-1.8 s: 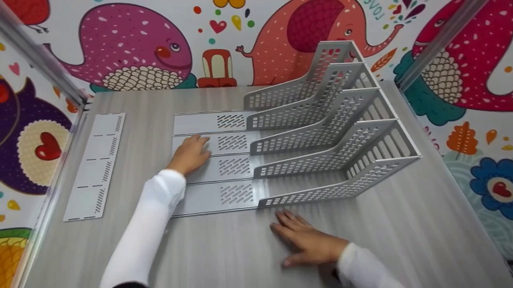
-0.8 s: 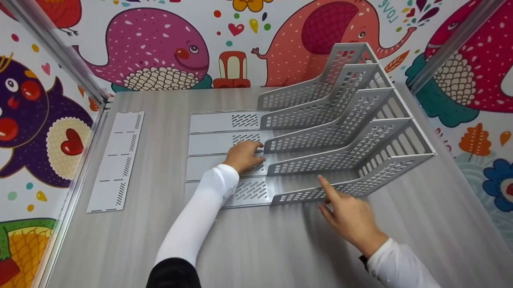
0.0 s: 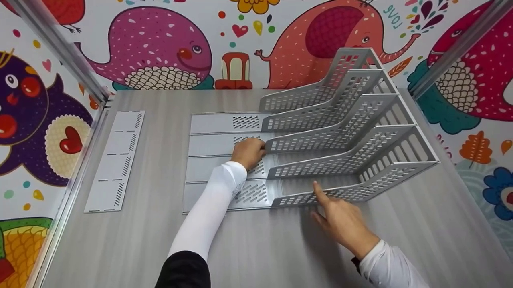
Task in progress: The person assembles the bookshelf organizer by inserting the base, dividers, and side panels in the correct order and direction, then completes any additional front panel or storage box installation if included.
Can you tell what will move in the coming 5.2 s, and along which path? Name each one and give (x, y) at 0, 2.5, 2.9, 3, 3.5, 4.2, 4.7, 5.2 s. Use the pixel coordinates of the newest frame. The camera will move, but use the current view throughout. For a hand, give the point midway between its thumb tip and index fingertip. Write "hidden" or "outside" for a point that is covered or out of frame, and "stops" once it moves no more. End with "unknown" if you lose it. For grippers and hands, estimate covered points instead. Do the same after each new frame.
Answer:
gray perforated divider rack: (351, 134) (338, 138) (331, 137) (330, 136) (329, 134) (329, 136) (330, 137) (326, 133)
wide gray grooved base plate: (226, 159) (253, 160) stops
left hand: (266, 155) (218, 165) (222, 163) (218, 160) (219, 159) (219, 156) (221, 167) (223, 174)
right hand: (312, 201) (380, 111) (373, 109) (371, 109) (377, 99) unknown

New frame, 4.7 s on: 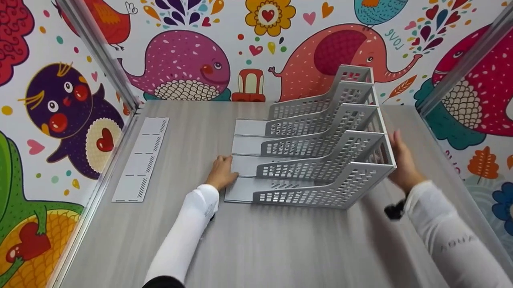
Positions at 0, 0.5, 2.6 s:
gray perforated divider rack: (332, 142) (330, 139) (334, 165)
wide gray grooved base plate: (261, 161) (262, 160) (278, 197)
right hand: (384, 124) (346, 192) (370, 133)

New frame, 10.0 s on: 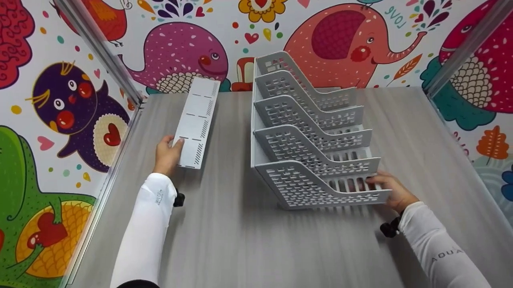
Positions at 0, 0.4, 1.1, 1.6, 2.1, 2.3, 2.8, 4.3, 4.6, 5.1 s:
gray perforated divider rack: (309, 140) (308, 136) (289, 134) (296, 134) stops
wide gray grooved base plate: (258, 142) (271, 138) (244, 135) (246, 129) stops
narrow gray slotted front panel: (197, 121) (210, 118) (219, 105) (201, 63) (322, 121) (328, 135) (336, 116) (346, 124) (347, 128) (348, 129)
left hand: (178, 140) (191, 141) (201, 134) (205, 100) (312, 126) (324, 133) (321, 154) (297, 152) stops
right hand: (357, 179) (350, 179) (333, 181) (357, 135) (348, 102) (327, 128) (345, 132) (357, 130) (358, 133) (359, 135)

